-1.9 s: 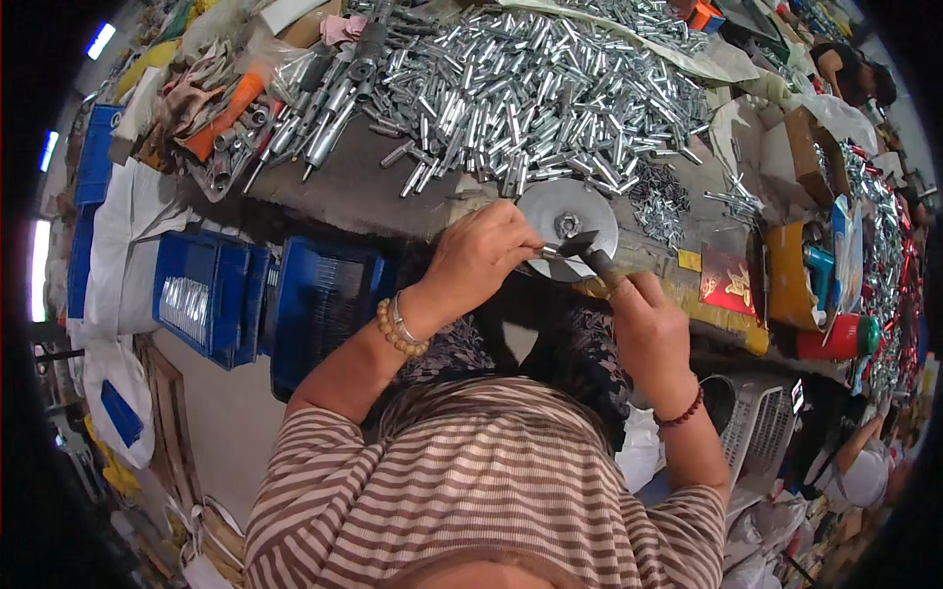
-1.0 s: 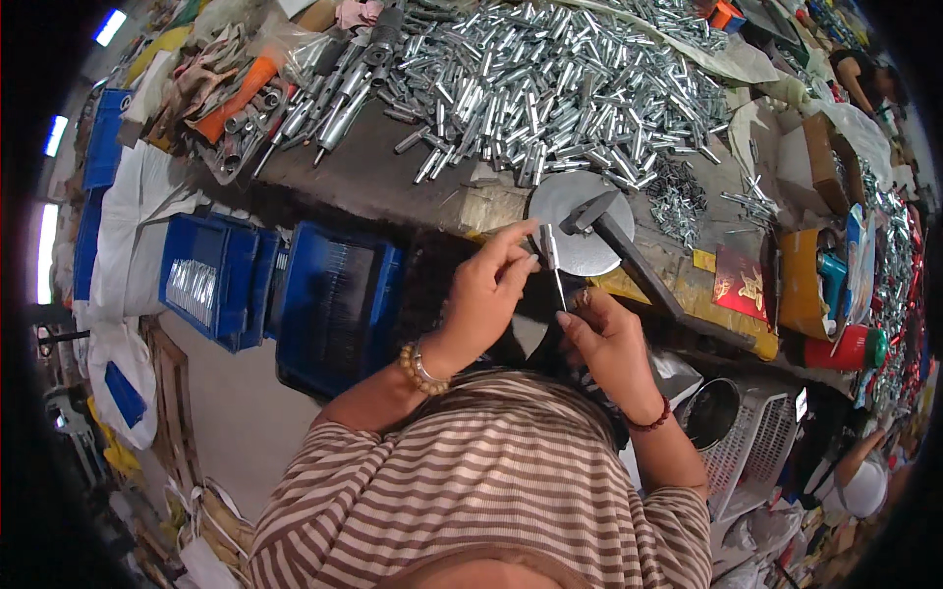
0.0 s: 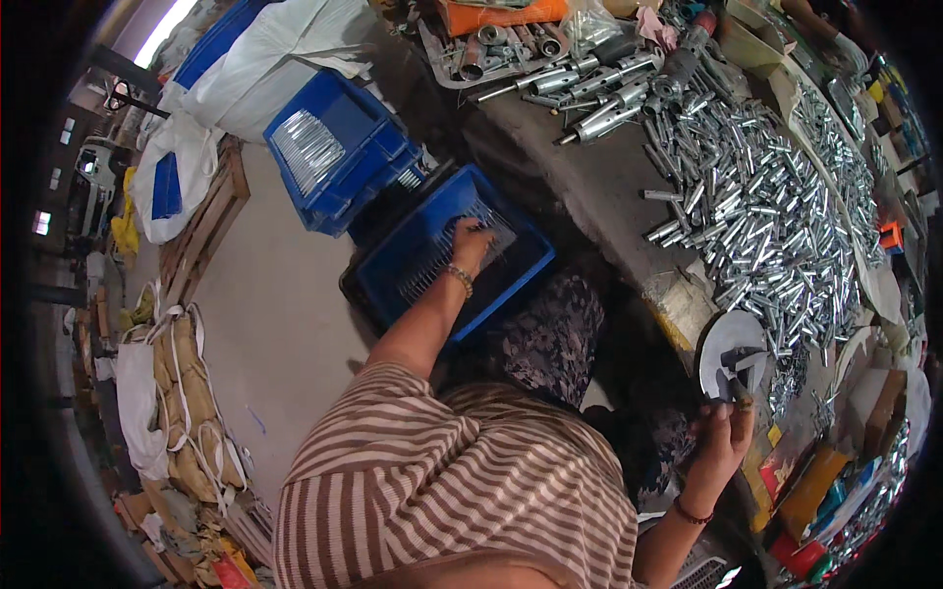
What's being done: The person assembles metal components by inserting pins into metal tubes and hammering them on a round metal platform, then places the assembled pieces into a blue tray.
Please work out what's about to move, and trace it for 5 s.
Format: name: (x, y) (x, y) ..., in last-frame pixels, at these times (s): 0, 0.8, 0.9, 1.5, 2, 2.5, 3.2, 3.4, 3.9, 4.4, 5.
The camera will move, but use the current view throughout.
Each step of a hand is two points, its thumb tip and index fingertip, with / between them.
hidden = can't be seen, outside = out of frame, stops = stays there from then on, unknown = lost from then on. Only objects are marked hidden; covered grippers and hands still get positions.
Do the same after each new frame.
silver metal tube: hidden hidden hidden (634, 212) (702, 357) (699, 359) (700, 363) (699, 363) (692, 357) (694, 360) (701, 364)
thin metal pin: hidden hidden hidden hidden (818, 404) (713, 387) stops
left hand: (492, 232)/(480, 219) (518, 167)/(511, 168) (591, 190)/(583, 181) (621, 219)/(639, 200) (685, 349)/(707, 342) (693, 359)/(705, 351) (692, 354)/(701, 349) (690, 354)/(700, 349) (685, 349)/(696, 344) (686, 350)/(697, 347) (692, 355)/(701, 350)
right hand: (722, 407)/(733, 386) (711, 412)/(719, 395) (710, 410)/(718, 393) (782, 440)/(787, 444) (798, 422)/(803, 419) (718, 412)/(728, 406) (714, 404)/(723, 402) (713, 403)/(722, 401) (723, 407)/(729, 404) (762, 417)/(772, 419) (708, 378)/(737, 354)

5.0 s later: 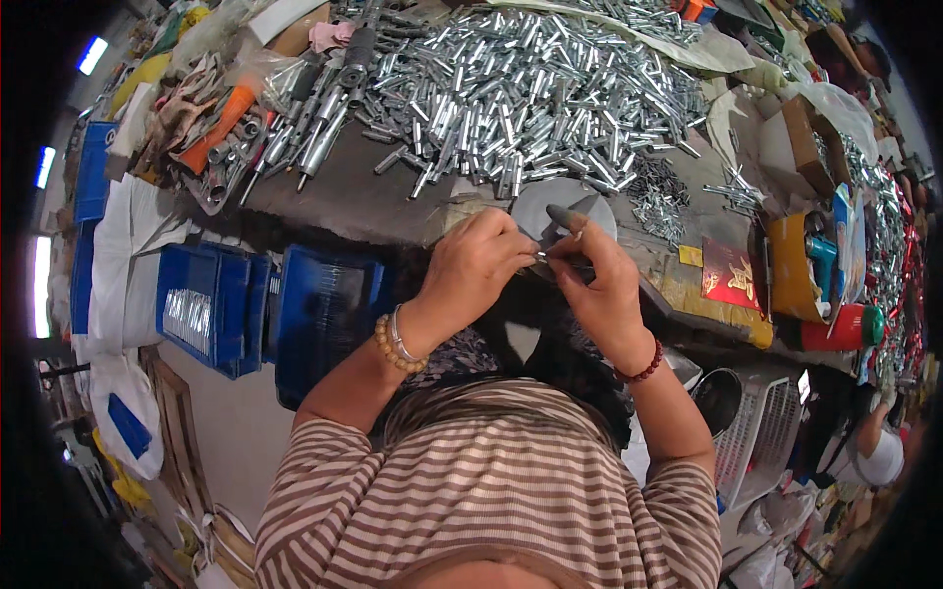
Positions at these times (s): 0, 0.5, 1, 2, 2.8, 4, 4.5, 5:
dark hammer: (578, 216) (578, 216) (612, 270) (602, 244) stops
silver metal tube: (539, 256) (541, 257) (539, 255) (526, 258) (390, 253) hidden hidden hidden
thin metal pin: (568, 264) (564, 261) (573, 264) (540, 294) (416, 294) hidden hidden hidden
silver metal tube: hidden hidden hidden hidden hidden hidden (406, 192) (531, 253)
left hand: (523, 257)/(528, 246) (522, 258)/(530, 244) (522, 254)/(529, 244) (508, 266)/(516, 239) (399, 270)/(377, 248) (319, 215)/(314, 213) (402, 205)/(398, 178) (511, 256)/(521, 234)
right hand: (558, 262)/(560, 222) (584, 265)/(578, 225) (617, 295)/(611, 275) (550, 318)/(558, 307) (603, 268)/(599, 247) (600, 269)/(594, 264) (679, 263)/(686, 259) (727, 228)/(728, 214)

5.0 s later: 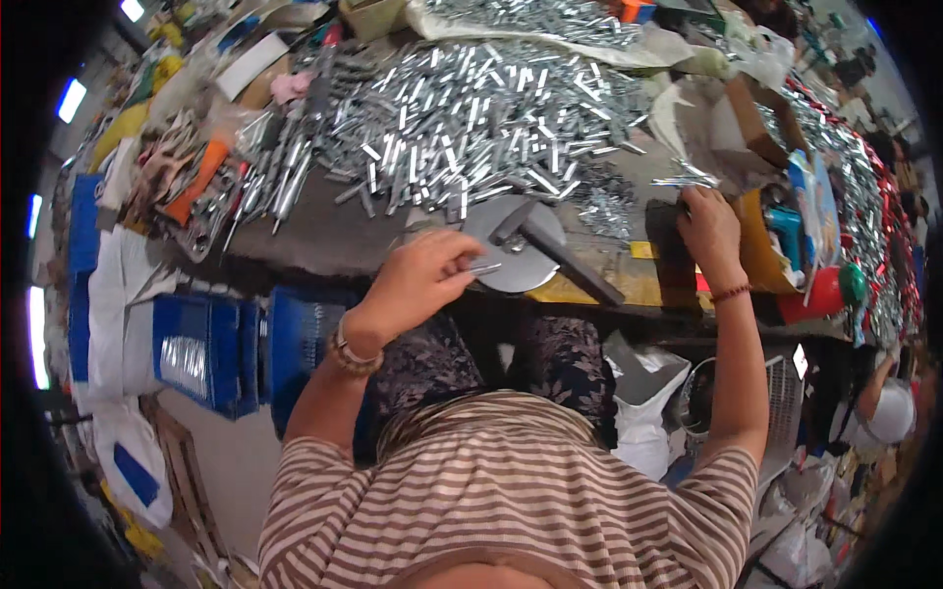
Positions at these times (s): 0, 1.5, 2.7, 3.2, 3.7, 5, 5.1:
thin metal pin: (681, 183) (520, 273) hidden hidden (530, 273) (507, 317) (497, 319)
left hand: (466, 275)/(473, 253) (472, 276)/(475, 265) (482, 276)/(479, 267) (477, 273)/(478, 265) (485, 277)/(485, 266) (487, 294)/(474, 257) (481, 294)/(463, 256)
right hand: (683, 217)/(681, 203) (559, 275)/(558, 266) (510, 264)/(506, 231) (510, 267)/(496, 245) (577, 272)/(574, 242) (511, 341)/(521, 328) (503, 345)/(511, 331)

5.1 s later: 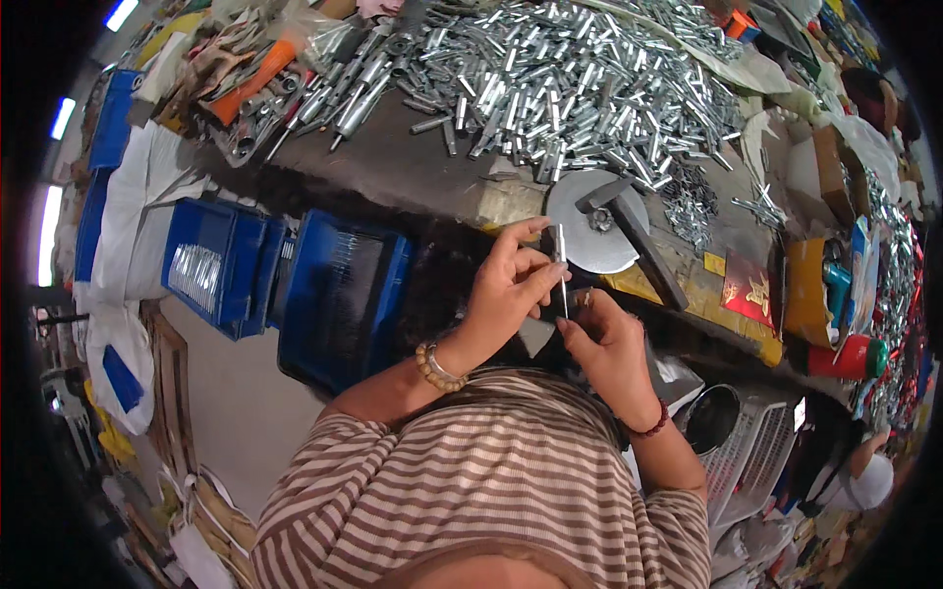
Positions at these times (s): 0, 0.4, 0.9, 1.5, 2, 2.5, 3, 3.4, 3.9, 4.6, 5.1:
silver metal tube: (560, 246) (430, 224) (361, 254) hidden hidden hidden hidden hidden hidden hidden hidden
thin metal pin: (564, 297) (450, 277) hidden hidden hidden hidden hidden hidden hidden hidden hidden
silver metal tube: hidden hidden hidden hidden (434, 126) (499, 187) (557, 231) (566, 239) stops
thin metal pin: hidden hidden hidden hidden hidden hidden (742, 230) (601, 257) (599, 256) (602, 260) (608, 260)
left hand: (557, 268)/(544, 223) (432, 244)/(410, 214) (364, 255)/(347, 254) (328, 194)/(327, 199) (421, 135)/(428, 116) (501, 192)/(508, 172) (555, 238)/(557, 226) (559, 242)/(564, 228) stops
right hand: (563, 326)/(575, 314) (614, 275)/(617, 254) (635, 264)/(635, 250) (623, 270)/(622, 261) (656, 280)/(660, 279) (750, 225)/(751, 217) (740, 242)/(747, 242) (631, 277)/(636, 270) (627, 278)/(628, 268) (699, 263)/(711, 260) (706, 257)/(717, 246)

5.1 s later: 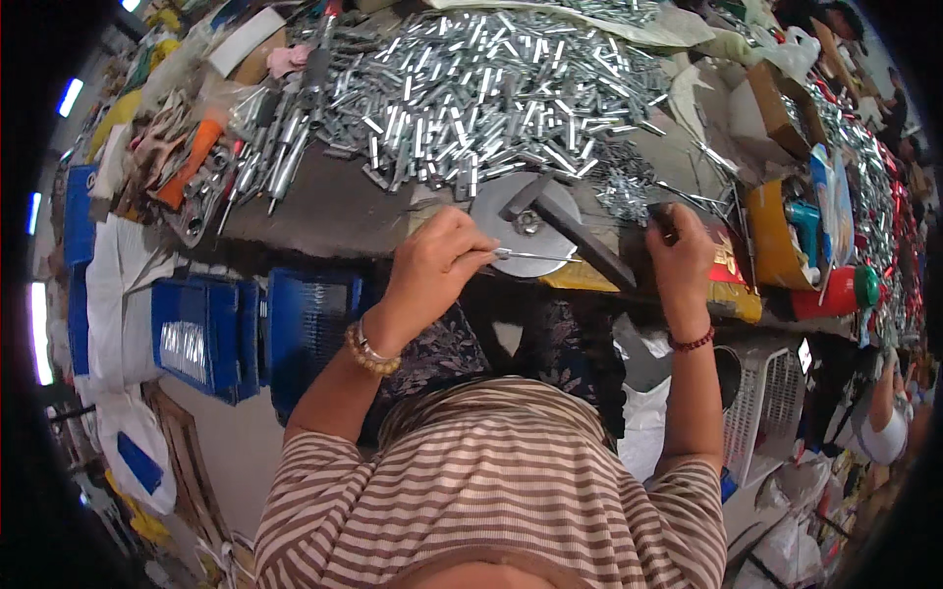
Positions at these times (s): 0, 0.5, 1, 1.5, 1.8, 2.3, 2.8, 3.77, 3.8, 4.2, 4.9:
dark hammer: (573, 233) (573, 233) (573, 233) (573, 233) (573, 233) (576, 245) (556, 271) (574, 234) stops
silver metal tube: (501, 253) (502, 244) (506, 251) (506, 250) (508, 249) (507, 250) (505, 249) (506, 258) (500, 256) (488, 255) (327, 320)
thin metal pin: (544, 258) hidden hidden hidden hidden (548, 259) (567, 260) (532, 278) (530, 283) (507, 303) hidden
left hand: (483, 256)/(488, 244) (486, 254)/(487, 246) (491, 257)/(492, 246) (489, 256)/(488, 248) (486, 252)/(488, 245) (492, 255)/(493, 246) (485, 252)/(494, 240) (491, 262)/(495, 247) (490, 261)/(494, 245) (487, 276)/(465, 235) (337, 313)/(324, 312)
right hand: (650, 227)/(659, 213) (516, 247)/(502, 215) (531, 247)/(519, 195) (523, 246)/(511, 203) (524, 255)/(506, 215) (596, 275)/(591, 247) (588, 291)/(566, 267) (559, 298)/(563, 283) (553, 304)/(560, 289) (514, 332)/(525, 317) (581, 257)/(579, 236)

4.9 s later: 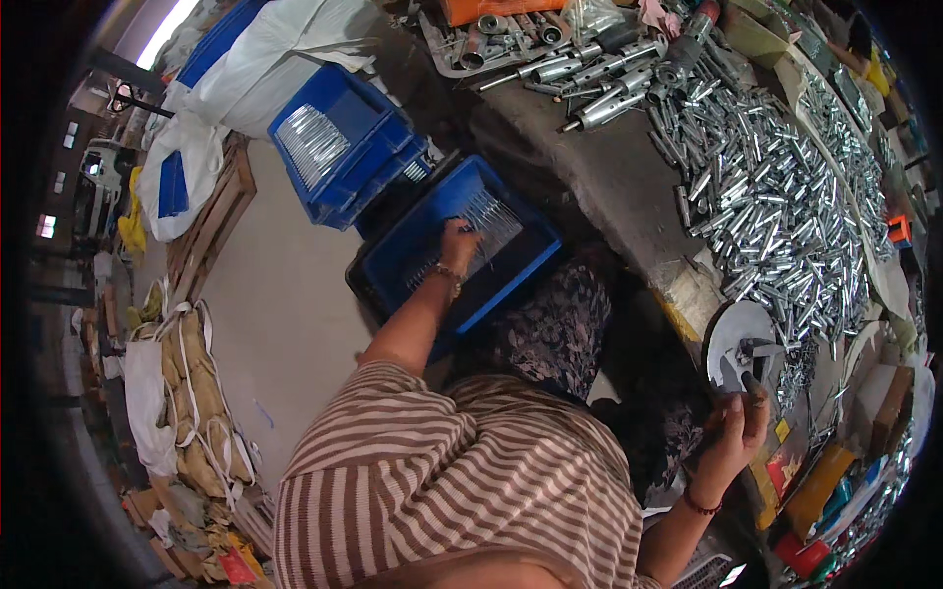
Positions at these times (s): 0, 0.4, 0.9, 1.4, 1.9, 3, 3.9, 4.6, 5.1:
silver metal tube: hidden hidden hidden (693, 201) (704, 341) (708, 351) (704, 349) (712, 355) (712, 355)
thin metal pin: hidden hidden hidden hidden (807, 397) (720, 371) hidden hidden hidden
left hand: (483, 233)/(470, 221) (475, 216)/(463, 211) (613, 182)/(607, 165) (680, 213)/(687, 183) (686, 330)/(713, 320) (700, 345)/(709, 339) (696, 344)/(704, 339) (698, 349)/(709, 343) (699, 349)/(710, 343)
right hand: (738, 398)/(746, 381) (738, 402)/(745, 385) (727, 399)/(727, 387) (740, 430)/(741, 433) (808, 414)/(809, 413) (728, 396)/(732, 393) (725, 357)/(728, 353) (716, 366)/(734, 365) (719, 365)/(736, 365)

